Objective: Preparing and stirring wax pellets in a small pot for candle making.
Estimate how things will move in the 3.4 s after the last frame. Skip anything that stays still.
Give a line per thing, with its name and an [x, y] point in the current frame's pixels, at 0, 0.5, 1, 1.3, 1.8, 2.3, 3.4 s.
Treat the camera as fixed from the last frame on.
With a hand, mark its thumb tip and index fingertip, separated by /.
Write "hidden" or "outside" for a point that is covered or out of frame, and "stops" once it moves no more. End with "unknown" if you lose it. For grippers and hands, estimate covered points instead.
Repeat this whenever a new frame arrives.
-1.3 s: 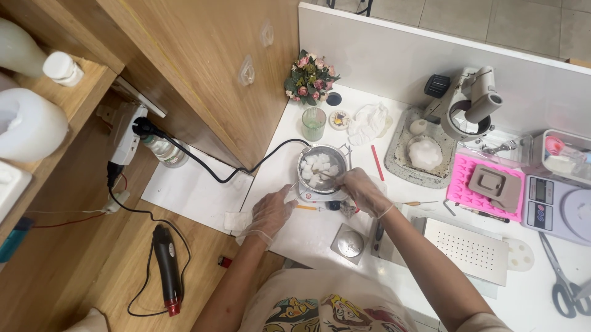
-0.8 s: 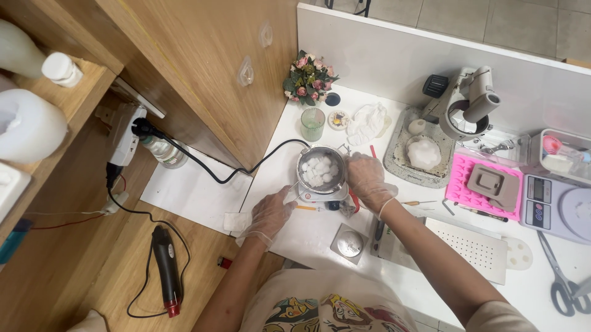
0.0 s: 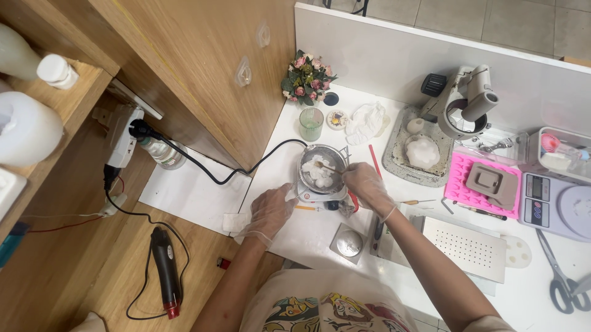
metal stirring spoon: [331, 169] [333, 176] [329, 169] [333, 185] [343, 167] [339, 181] [332, 175]
left hand: [295, 201]/[287, 185] [296, 209]/[284, 183] [286, 216]/[286, 196] [288, 217]/[287, 197] [289, 217]/[288, 198] [289, 217]/[288, 197] [263, 210]/[257, 199]
right hand: [344, 176]/[342, 180] [337, 179]/[335, 177] [343, 174]/[335, 171] [344, 188]/[336, 185] [350, 174]/[351, 172] [348, 183]/[346, 180] [363, 209]/[367, 197]

